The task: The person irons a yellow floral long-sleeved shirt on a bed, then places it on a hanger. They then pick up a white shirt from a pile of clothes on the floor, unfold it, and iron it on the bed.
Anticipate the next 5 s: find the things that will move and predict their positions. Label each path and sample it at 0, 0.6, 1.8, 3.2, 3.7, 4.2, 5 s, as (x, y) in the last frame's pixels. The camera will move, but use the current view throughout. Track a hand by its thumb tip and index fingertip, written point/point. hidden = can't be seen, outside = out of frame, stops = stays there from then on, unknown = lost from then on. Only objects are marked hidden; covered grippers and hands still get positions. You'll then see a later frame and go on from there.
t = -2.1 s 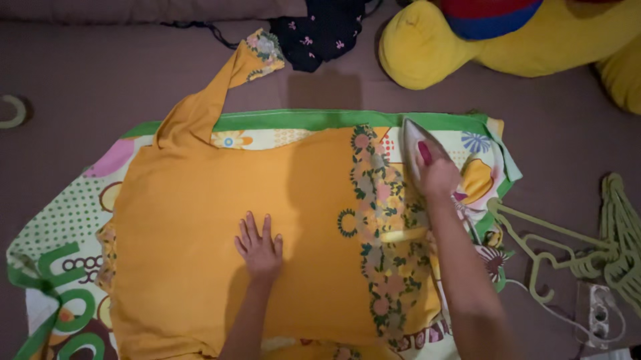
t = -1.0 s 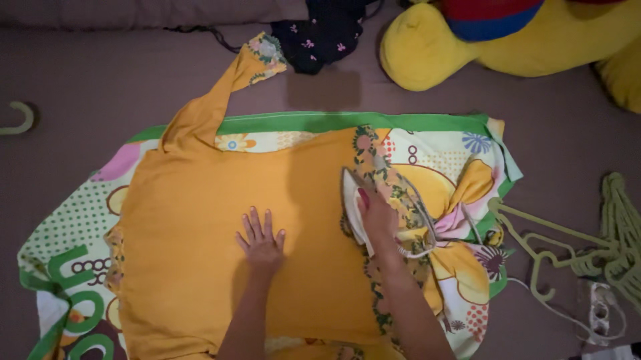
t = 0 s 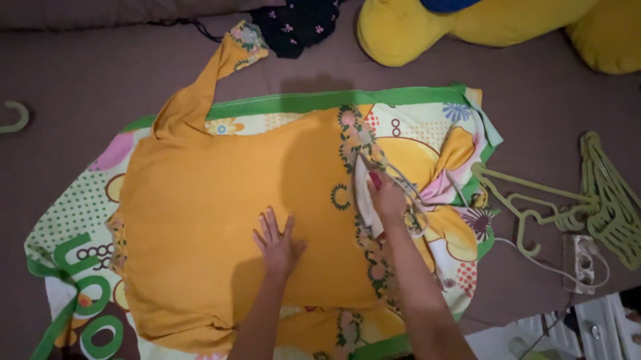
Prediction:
white and magenta iron: (372, 195) (418, 220) (410, 211) (409, 144) stops
yellow floral long-sleeved shirt: (262, 218) (262, 218) (262, 218) (262, 218) (262, 218) (263, 236) (295, 350)
left hand: (306, 244)/(290, 215) (308, 267)/(286, 233) (291, 251)/(275, 227) (276, 227)/(263, 210) (183, 269)/(153, 262) (192, 261)/(178, 243) (206, 314)/(205, 295)
right hand: (369, 182)/(375, 173) (409, 217)/(415, 200) (416, 192)/(418, 185) (340, 176)/(342, 170) (247, 268)/(239, 252) (188, 300)/(176, 260) outside/(294, 348)

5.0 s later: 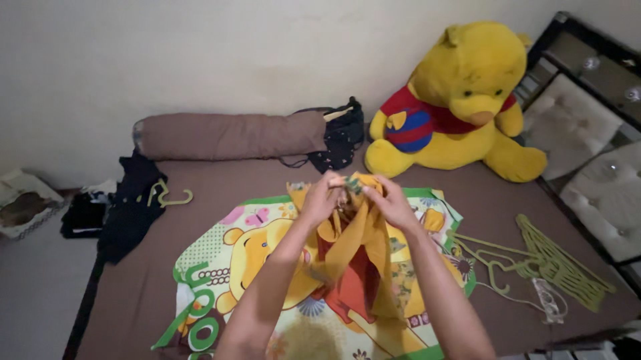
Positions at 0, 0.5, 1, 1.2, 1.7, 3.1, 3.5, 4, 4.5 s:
yellow floral long-sleeved shirt: (356, 245) (372, 231) (399, 235) (412, 231) (444, 245) (434, 288) (431, 288) (434, 285) (411, 283)
green plastic hanger: (498, 256) (498, 256) (498, 256) (498, 256) (498, 256) (498, 256) (498, 256) (519, 210) (442, 158)
left hand: (340, 189)/(340, 184) (361, 177)/(364, 168) (390, 126)/(403, 119) (413, 131)/(425, 124) (467, 163)/(477, 160) (457, 252)/(460, 247) (449, 254)/(448, 249) (443, 233)/(442, 231) (432, 213)/(427, 199)
right hand: (364, 191)/(366, 184) (444, 146)/(441, 140) (521, 151)/(513, 151) (546, 170)/(543, 164) (601, 208)/(594, 206) (495, 273)/(485, 273) (514, 275)/(508, 276) (549, 240)/(554, 238) (520, 201)/(527, 200)

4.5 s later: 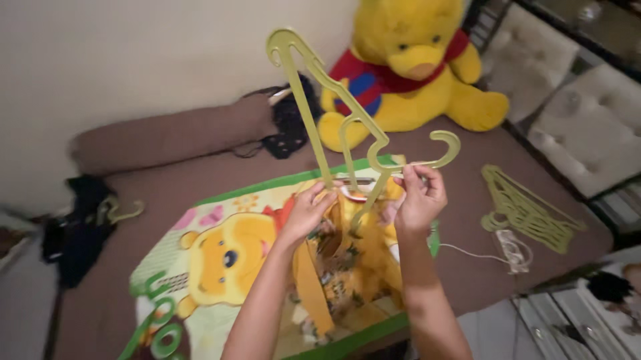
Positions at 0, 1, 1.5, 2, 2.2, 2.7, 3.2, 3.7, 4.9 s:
yellow floral long-sleeved shirt: (343, 265) (202, 271) (188, 266) (157, 271) (143, 270) (129, 291) (159, 257) (158, 247) (267, 251)
green plastic hanger: (346, 135) (308, 73) (226, 113) (213, 124) (211, 130) (195, 141) (174, 137) (158, 156) (295, 158)
left hand: (333, 194)/(334, 180) (179, 153)/(183, 153) (136, 143)/(164, 148) (91, 111)/(128, 116) (62, 105)/(102, 115) (43, 101)/(94, 101) (7, 101)/(22, 98) (32, 108)/(52, 104) (170, 216)/(186, 210)
right hand: (409, 168)/(417, 165) (299, 125)/(281, 128) (228, 161)/(229, 163) (253, 174)/(219, 139) (240, 172)/(227, 150) (209, 182)/(210, 137) (248, 174)/(241, 168) (240, 203)/(232, 192) (359, 115)/(349, 113)

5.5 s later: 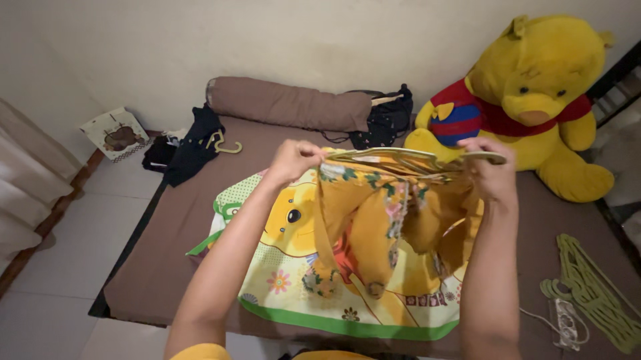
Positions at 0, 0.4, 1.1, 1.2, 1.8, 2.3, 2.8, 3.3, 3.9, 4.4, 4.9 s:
yellow floral long-sleeved shirt: (391, 215) (383, 220) (384, 214) (379, 205) (360, 178) (338, 179) (265, 197) (218, 200) (156, 201) (74, 195) (36, 140)
green plastic hanger: (411, 160) (395, 172) (409, 146) (402, 133) (388, 104) (344, 107) (266, 128) (182, 137) (80, 130) (12, 107) (17, 57)
left hand: (321, 158)/(324, 153) (339, 138)/(346, 132) (355, 133)/(354, 123) (345, 126)/(344, 115) (319, 97)/(322, 88) (278, 114)/(275, 102) (196, 130)/(191, 120) (174, 176)/(111, 148) (96, 188)/(32, 165) (13, 159)/outside (4, 117)/outside
right hand: (468, 144)/(462, 144) (410, 151)/(397, 140) (439, 106)/(448, 69) (435, 138)/(429, 107) (431, 114)/(435, 109) (389, 105)/(396, 103) (284, 96)/(281, 98) (181, 96)/(189, 109) (64, 84)/(74, 101) (3, 68)/(8, 83) (25, 34)/(24, 41)

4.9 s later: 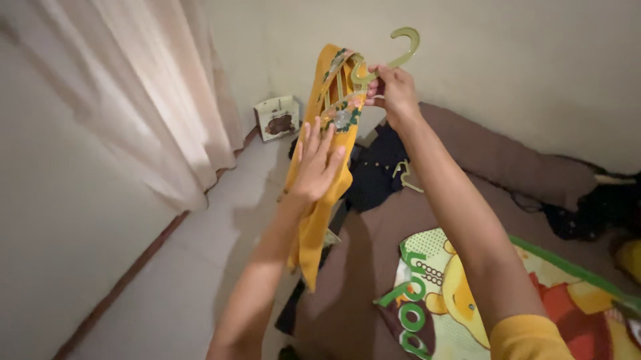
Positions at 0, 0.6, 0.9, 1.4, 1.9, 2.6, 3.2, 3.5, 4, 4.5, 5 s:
yellow floral long-sleeved shirt: (322, 165) (351, 140) (364, 163) (369, 160) (374, 144) (370, 177) (379, 169) (379, 169) (379, 169) (379, 169) hidden
green plastic hanger: (348, 82) (394, 115) (406, 150) (398, 147) (397, 137) (404, 187) (408, 175) (408, 175) (408, 175) (408, 175) hidden
left hand: (343, 152)/(330, 125) (356, 162)/(365, 138) (372, 189)/(382, 168) (371, 183)/(374, 168) (363, 159)/(370, 149) (375, 218)/(383, 209) (408, 204)/(410, 184) (426, 220)/(440, 198) (478, 301)/(512, 276) outside outside
right hand: (382, 67)/(372, 71) (420, 117)/(411, 116) (430, 154)/(421, 153) (418, 150)/(411, 150) (419, 143)/(411, 142) (426, 199)/(421, 200) (410, 200)/(420, 188) (426, 224)/(437, 204) (475, 303)/(505, 282) outside outside

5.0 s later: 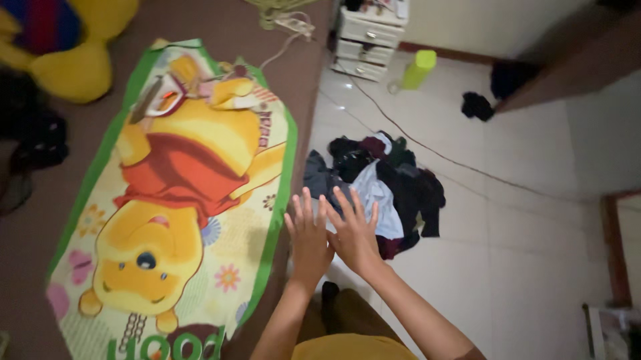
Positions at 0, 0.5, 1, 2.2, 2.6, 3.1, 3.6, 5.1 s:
white shirt: (376, 200) (376, 200) (376, 200) (385, 185) (370, 177) (405, 142) (407, 133) (127, 161)
left hand: (327, 233)/(321, 197) (353, 206)/(354, 171) (363, 189)/(365, 167) (380, 199)/(379, 174) (370, 165)/(368, 158) (429, 166)/(417, 119) (410, 100)/(409, 87) (11, 194)/outside
right hand: (328, 233)/(325, 201) (352, 206)/(358, 178) (366, 194)/(377, 182) (395, 180)/(395, 181) (389, 174)/(406, 152) (462, 127)/(461, 113) (446, 153)/(470, 103) (103, 62)/(130, 73)

